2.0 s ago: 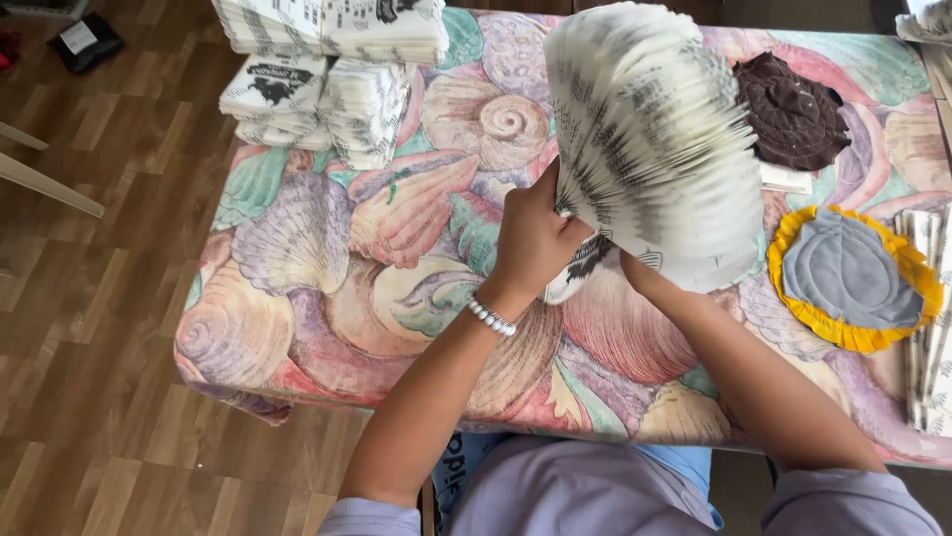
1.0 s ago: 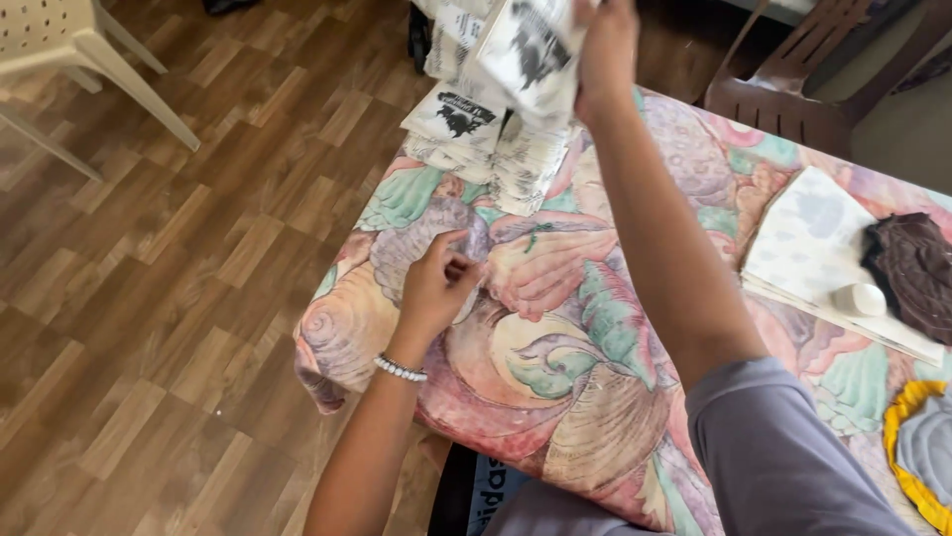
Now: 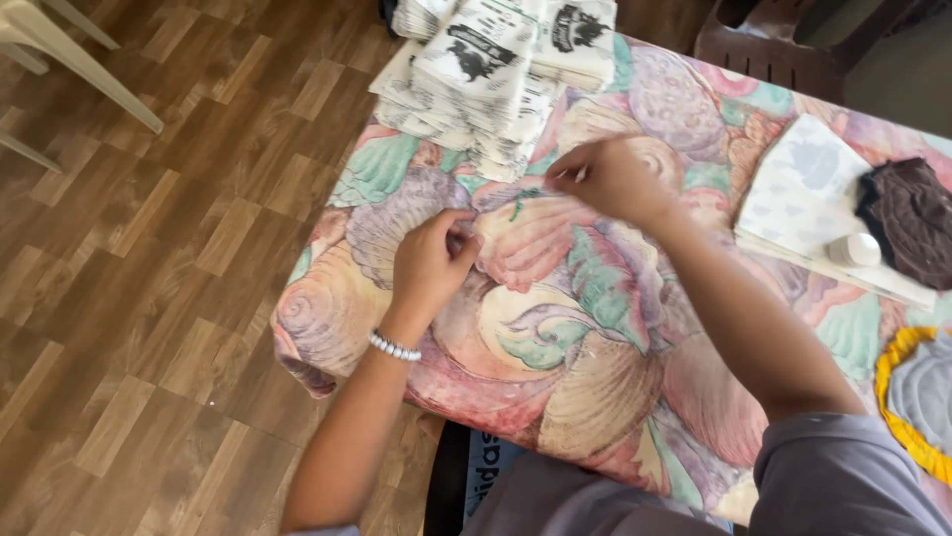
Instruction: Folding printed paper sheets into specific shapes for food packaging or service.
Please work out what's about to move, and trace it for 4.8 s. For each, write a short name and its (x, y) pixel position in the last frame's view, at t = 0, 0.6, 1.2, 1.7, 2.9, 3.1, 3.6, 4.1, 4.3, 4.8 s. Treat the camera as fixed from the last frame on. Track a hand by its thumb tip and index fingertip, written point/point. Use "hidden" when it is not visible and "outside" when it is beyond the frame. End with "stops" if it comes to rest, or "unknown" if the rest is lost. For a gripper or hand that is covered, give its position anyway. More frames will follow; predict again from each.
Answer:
small green tie: (522, 201) (633, 231) hidden hidden hidden hidden hidden hidden hidden hidden
left hand: (482, 242)/(475, 217) (606, 232)/(610, 229) (690, 165)/(705, 154) (943, 463)/outside outside outside outside outside (863, 278)/(872, 254) (758, 248)/(768, 225)
right hand: (561, 170)/(552, 164) (662, 236)/(664, 234) outside outside outside outside outside outside outside (802, 249)/(796, 229)

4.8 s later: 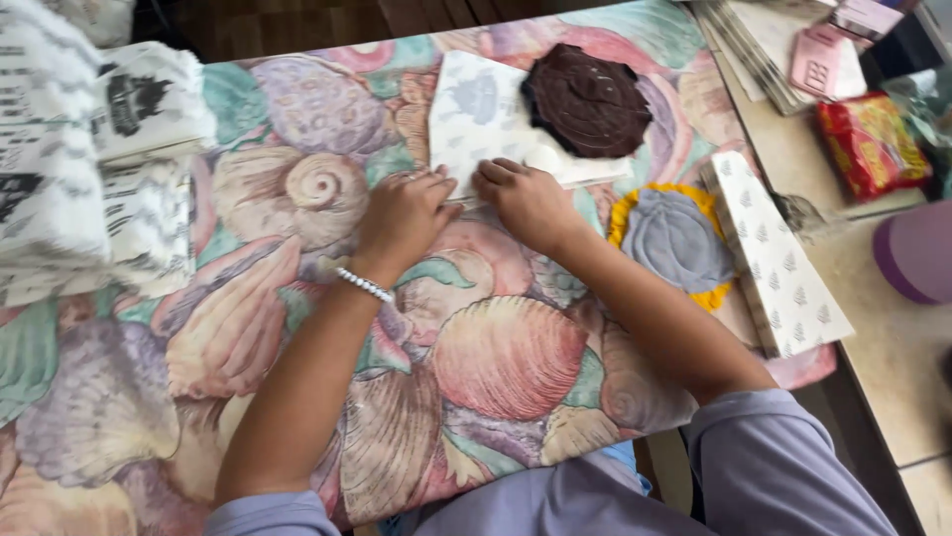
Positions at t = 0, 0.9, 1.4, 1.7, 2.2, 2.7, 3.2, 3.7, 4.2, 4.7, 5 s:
single printed paper sheet: (488, 119) (484, 139) (481, 136) (479, 133) (481, 137) (480, 137) (477, 160) (478, 141) (457, 139) (405, 215) (425, 225)
left hand: (460, 210)/(458, 184) (453, 194)/(443, 183) (454, 177)/(445, 177) (451, 177)/(440, 160) (458, 193)/(451, 158) (465, 195)/(456, 190) (475, 169)/(439, 132) (449, 132)/(441, 137) (397, 129)/(393, 119) (320, 234)/(300, 202) (339, 259)/(337, 243)
right hand: (487, 194)/(474, 179) (505, 169)/(491, 182) (473, 187)/(476, 181) (475, 182)/(478, 181) (482, 164)/(494, 161) (493, 152)/(496, 151) (490, 159)/(509, 105) (500, 157)/(519, 102) (530, 127)/(532, 101) (488, 213)/(521, 125) (513, 218)/(543, 140)

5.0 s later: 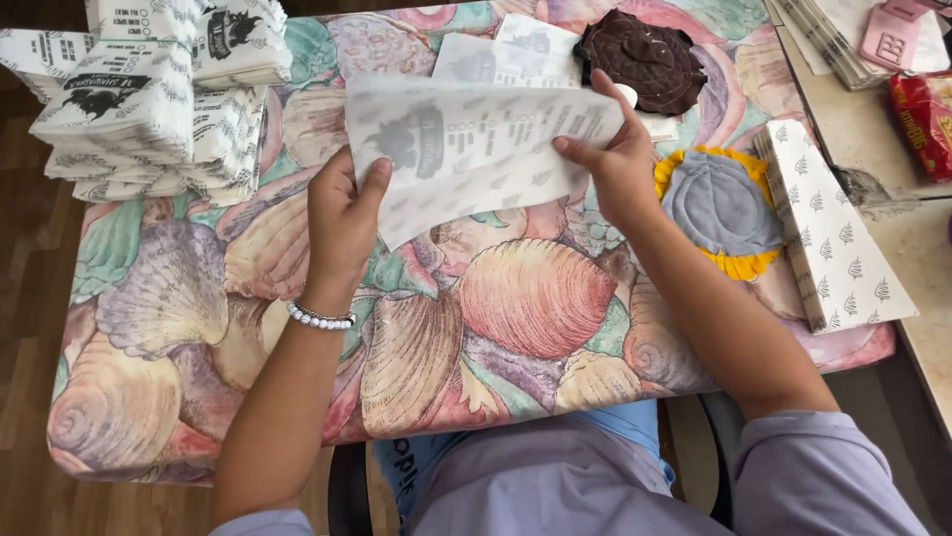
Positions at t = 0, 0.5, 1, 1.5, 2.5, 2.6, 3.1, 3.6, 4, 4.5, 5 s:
single printed paper sheet: (469, 149) (475, 163) (469, 173) (488, 162) (475, 162) (471, 163) (459, 179) (514, 306) (514, 315) stops
left hand: (387, 157)/(386, 148) (384, 168)/(387, 169) (396, 177)/(393, 164) (397, 179)/(395, 185) (400, 174)/(402, 177) (402, 175)/(402, 186) (407, 200)/(414, 186) (439, 236)/(439, 224) (427, 248)/(428, 246) (427, 247)/(429, 247) (417, 247)/(433, 247)
right hand: (555, 150)/(591, 77) (564, 151)/(593, 84) (569, 150)/(596, 81) (565, 156)/(587, 97) (571, 118)/(598, 69) (542, 120)/(556, 83) (514, 114)/(510, 119) (495, 224)/(493, 220) (502, 235)/(500, 233) (508, 243)/(503, 242) (510, 244)/(487, 240)

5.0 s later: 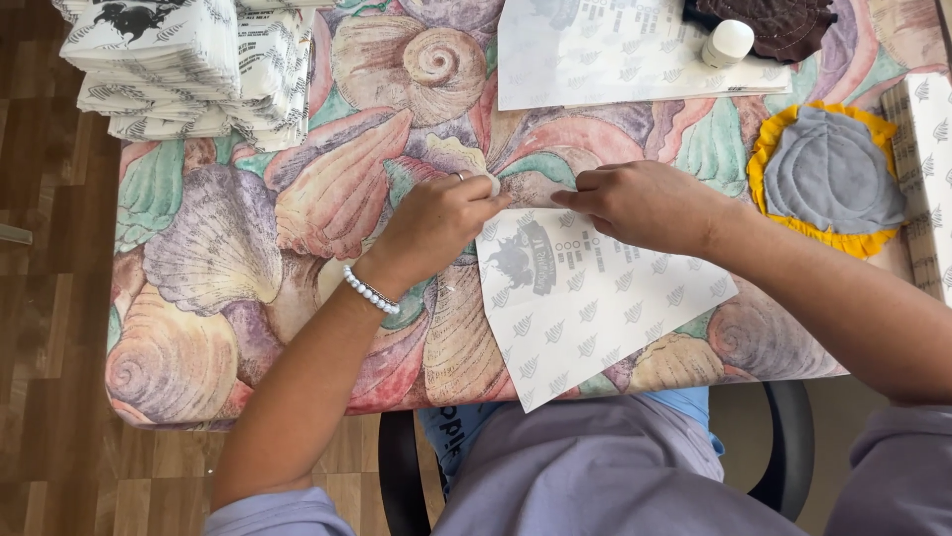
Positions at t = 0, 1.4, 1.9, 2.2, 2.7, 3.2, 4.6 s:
single printed paper sheet: (588, 295) (603, 295) (610, 291) (610, 294) (608, 292) (609, 296) (602, 291)
left hand: (487, 210)/(503, 211) (528, 248)/(544, 211) (525, 248)/(541, 210) (528, 246)/(541, 212) (537, 255)/(558, 212) (537, 257)/(559, 215) (545, 255)/(562, 214)
right hand: (592, 212)/(564, 205) (620, 205)/(591, 215) (678, 211)/(652, 206) (682, 217)/(647, 206) (686, 226)/(638, 218) (679, 230)/(622, 219) (677, 234)/(661, 225)

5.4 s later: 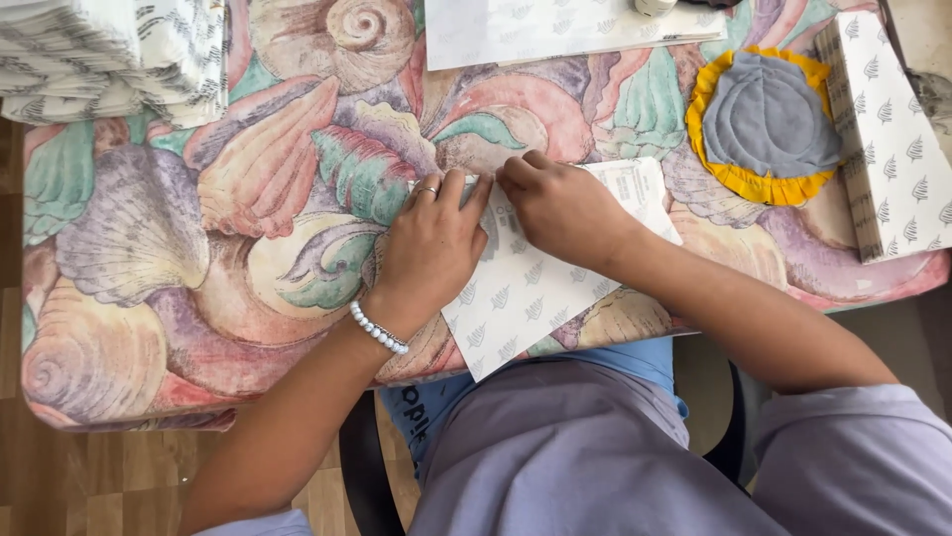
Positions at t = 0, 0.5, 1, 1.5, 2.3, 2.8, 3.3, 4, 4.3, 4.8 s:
single printed paper sheet: (538, 268) (536, 260) (547, 258) (532, 257) (550, 41) (578, 196) (558, 230) (594, 235) (583, 240) (575, 240)
left hand: (476, 222)/(487, 181) (481, 220)/(490, 181) (474, 220)/(490, 181) (475, 212)/(480, 186) (472, 72)/(451, 75) (339, 237)/(367, 117) (447, 220)/(454, 207) (477, 298)/(482, 282) (476, 304)/(481, 293) (477, 302)/(477, 297)
right hand: (520, 191)/(517, 191) (588, 192)/(581, 192) (648, 196)/(633, 183) (600, 190)/(582, 184) (597, 110)/(628, 1) (639, 124)/(579, 23) (546, 169)/(497, 141) (519, 327)/(509, 310) (534, 331)/(520, 318) (530, 297)/(531, 290)

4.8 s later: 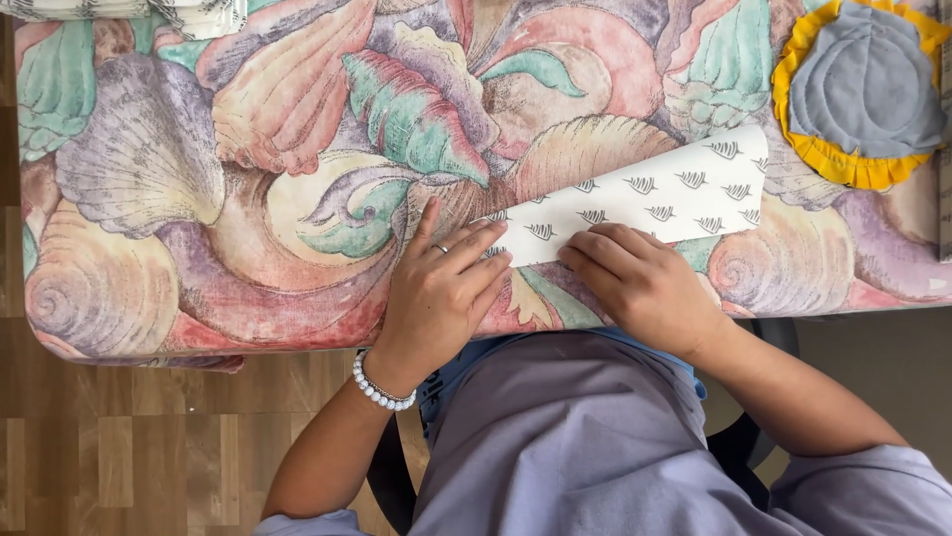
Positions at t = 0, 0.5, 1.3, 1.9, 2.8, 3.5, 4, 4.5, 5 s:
left hand: (510, 265)/(509, 259) (507, 268)/(508, 258) (499, 264)/(495, 273) (499, 269)/(497, 272) (499, 277)/(564, 242) (508, 272)/(562, 245) (516, 259)/(559, 242) (551, 266)/(568, 252) (541, 258)/(569, 248)
right hand: (570, 265)/(570, 257) (625, 257)/(623, 248) (686, 250)/(665, 234) (585, 241)/(561, 207) (657, 257)/(643, 240) (708, 242)/(687, 229) (708, 244)/(697, 229) (621, 246)/(615, 243) (702, 238)/(674, 232)

